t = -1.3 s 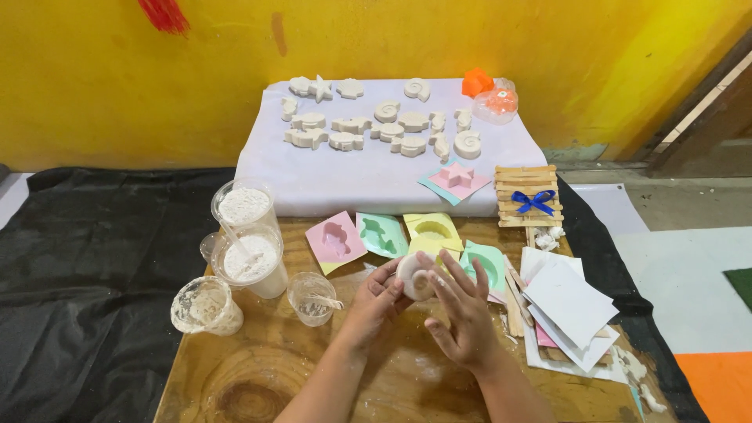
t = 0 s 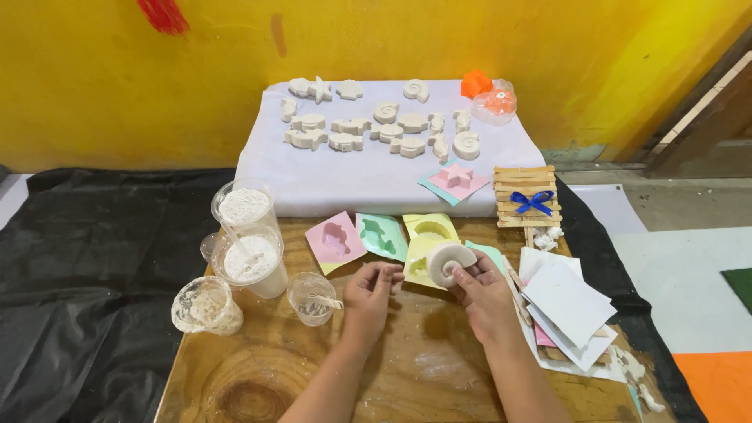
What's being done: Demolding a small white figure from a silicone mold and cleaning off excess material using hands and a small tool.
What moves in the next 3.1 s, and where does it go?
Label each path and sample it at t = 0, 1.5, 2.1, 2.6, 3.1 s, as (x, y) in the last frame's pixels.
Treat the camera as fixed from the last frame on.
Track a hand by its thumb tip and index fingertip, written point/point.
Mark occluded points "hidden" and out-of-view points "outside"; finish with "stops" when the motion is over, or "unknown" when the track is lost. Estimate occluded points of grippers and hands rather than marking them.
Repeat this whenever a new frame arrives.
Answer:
white spiral shell figure: (450, 266) (417, 270) stops
left hand: (390, 269)/(400, 272) (405, 277)/(403, 267) (418, 286)/(410, 274) (410, 281)/(404, 266) (404, 281)/(404, 269)
right hand: (457, 270)/(460, 250) (423, 299)/(407, 266) (429, 307)/(407, 273) (461, 276)/(441, 253) (435, 274)/(432, 255)

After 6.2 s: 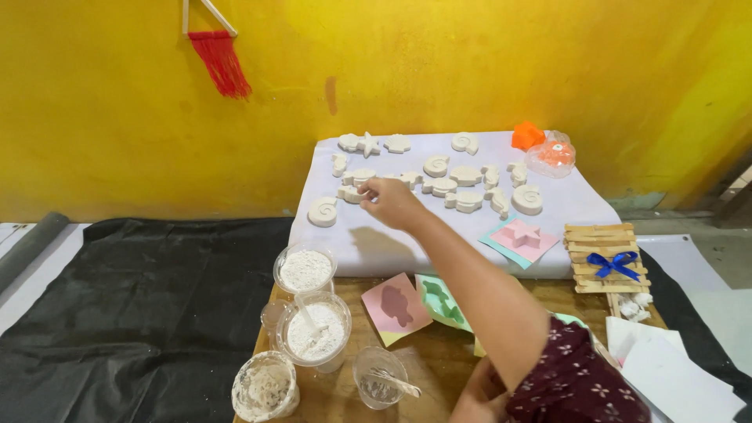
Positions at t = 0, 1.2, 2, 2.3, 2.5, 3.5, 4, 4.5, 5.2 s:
pink silicone star mold: (523, 237) (533, 237) (531, 241) (527, 255) (524, 265) (507, 326) (512, 361) (492, 354) (494, 352)
teal square sheet: (511, 250) (523, 245) (520, 250) (543, 207) (541, 225) (524, 371) (656, 404) (718, 392) (737, 408)
white starfish figure: hidden hidden hidden hidden hidden hidden (512, 363) (494, 359) (497, 356)
left hand: (526, 387)/(518, 367) (518, 370)/(518, 348) (511, 363)/(512, 344) (510, 365)/(511, 345) (495, 350)/(506, 333) (477, 346)/(509, 351) (467, 343)/(518, 341) (473, 351)/(489, 343) (485, 373)/(494, 341)
right hand: (366, 202)/(362, 193) (552, 256)/(548, 256) (549, 255)/(534, 228) (559, 209)/(571, 220) (557, 227)/(552, 233) (550, 336)/(549, 338) (701, 369)/(688, 362) outside (638, 384)/(607, 369)

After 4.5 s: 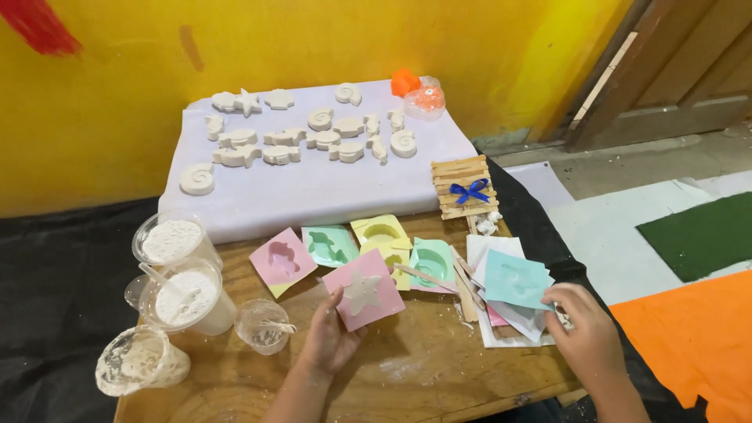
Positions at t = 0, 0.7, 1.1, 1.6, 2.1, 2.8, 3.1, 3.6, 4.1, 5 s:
pink silicone star mold: (363, 290) (363, 288) (366, 288) (381, 276) (369, 278) (371, 279) (373, 279) (379, 293) (379, 291) (385, 293)
white starfish figure: (362, 293) (362, 289) (366, 289) (379, 276) (368, 279) (370, 281) (371, 280) (376, 292) (374, 290) (384, 292)
left hand: (341, 289)/(359, 281) (349, 304)/(361, 278) (353, 294)/(358, 274) (363, 284)/(356, 284) (343, 277)/(345, 283) (345, 280)/(349, 286) (341, 278)/(346, 282) (350, 284)/(356, 291) (351, 282)/(357, 290) (366, 286)/(367, 290)
right hand: (554, 312)/(547, 302) (450, 283)/(435, 278) (389, 277)/(389, 281) (406, 267)/(404, 267) (387, 277)/(388, 283) (388, 278)/(388, 282) (390, 274)/(396, 279) (392, 269)/(391, 276) (394, 273)/(398, 281) (395, 266)/(392, 276)

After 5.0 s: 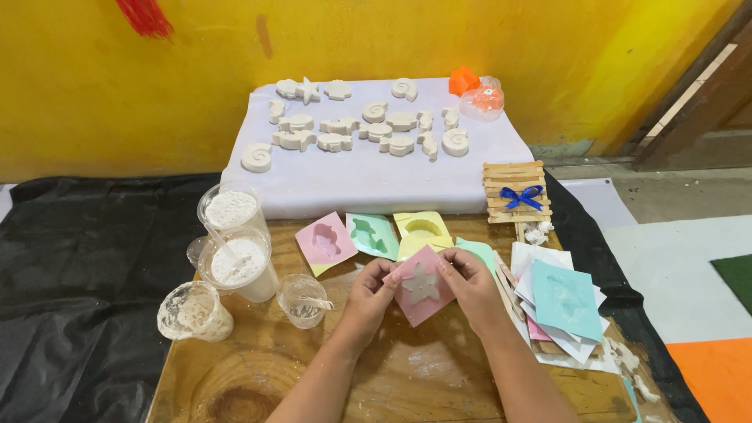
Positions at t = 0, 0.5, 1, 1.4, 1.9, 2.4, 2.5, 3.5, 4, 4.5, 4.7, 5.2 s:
pink silicone star mold: (422, 286) (423, 288) (416, 282) (421, 286) (420, 287) (413, 282) (416, 276) (416, 282) (416, 283) (407, 287) (405, 289) (413, 292)
white starfish figure: (421, 284) (421, 286) (414, 281) (419, 286) (418, 287) (411, 280) (415, 274) (415, 282) (413, 283) (407, 286) (404, 287) (415, 291)
left hand: (403, 275)/(403, 279) (392, 269)/(390, 281) (388, 267)/(388, 275) (386, 265)/(387, 273) (388, 268)/(391, 275) (382, 267)/(383, 268) (387, 269)/(385, 268) (393, 271)/(388, 284) (390, 272)/(386, 284) (408, 282)/(401, 264) (414, 287)/(403, 268) (415, 288)/(411, 275)
right hand: (435, 260)/(431, 269) (436, 258)/(438, 274) (428, 260)/(425, 274) (437, 263)/(439, 273) (437, 258)/(434, 273) (430, 263)/(427, 272) (434, 259)/(431, 268) (434, 260)/(435, 273) (435, 263)/(438, 275) (424, 271)/(422, 274) (419, 273)/(419, 284) (427, 268)/(429, 286)

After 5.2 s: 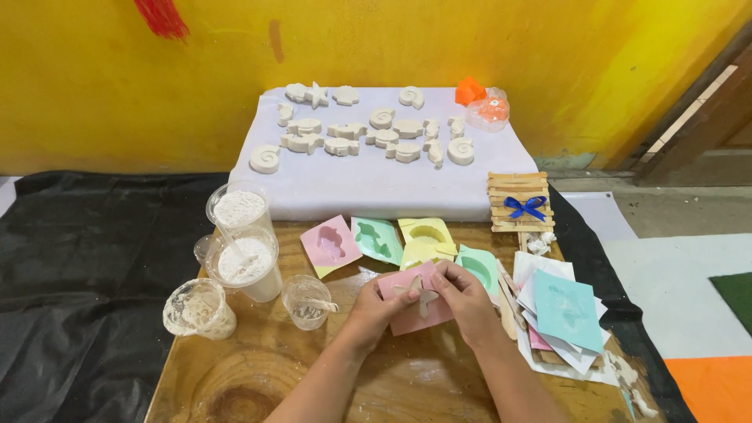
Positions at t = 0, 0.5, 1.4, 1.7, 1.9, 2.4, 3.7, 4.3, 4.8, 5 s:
pink silicone star mold: (417, 296) (405, 287) (409, 291) (409, 292) (410, 293) (409, 297) (409, 291) (418, 300) (422, 293) (409, 276)
white starfish figure: (419, 295) (407, 287) (413, 294) (416, 296) (415, 300) (415, 304) (421, 306) (425, 317) (421, 300) (414, 285)
left hand: (420, 292)/(415, 280) (404, 278)/(408, 269) (409, 287)/(419, 275) (407, 290)/(422, 275) (404, 297)/(421, 281) (403, 301)/(424, 280) (415, 303)/(417, 282) (428, 317)/(426, 294) (417, 296)/(411, 275) (411, 284)/(399, 266)
right hand: (432, 273)/(434, 291) (425, 281)/(426, 295) (436, 284)/(438, 298) (437, 283)/(439, 299) (438, 287)/(441, 301) (437, 286)/(435, 299) (431, 282)/(425, 285) (440, 279)/(441, 286) (444, 269)/(438, 266) (425, 291)/(432, 275)

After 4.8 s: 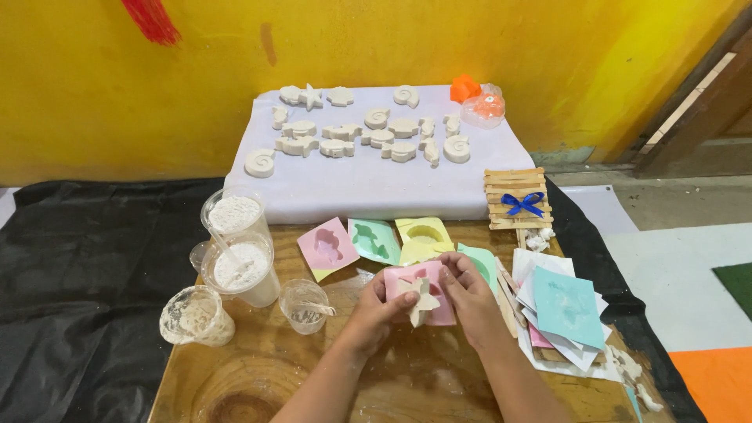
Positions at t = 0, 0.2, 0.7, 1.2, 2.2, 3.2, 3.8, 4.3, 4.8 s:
pink silicone star mold: (421, 293) (408, 276) (417, 265) (420, 274) (403, 292) (405, 297) (405, 297) (410, 301) (473, 233)
white starfish figure: (419, 300) (412, 285) (427, 278) (431, 280) (437, 273) (409, 281) (411, 289) (387, 286) (400, 284)
left hand: (415, 296)/(409, 275) (409, 283)/(397, 266) (407, 283)/(400, 283) (404, 278)/(393, 290) (394, 282)/(382, 257) (408, 288)/(405, 270) (416, 299)/(413, 276) (378, 291)/(387, 265) (393, 291)/(398, 267)
right hand: (442, 268)/(436, 265) (423, 291)/(430, 274) (425, 287)/(427, 274) (427, 288)/(431, 273) (439, 280)/(450, 270) (419, 306)/(426, 253) (421, 324)/(422, 268) (410, 297)/(422, 285) (498, 236)/(508, 230)

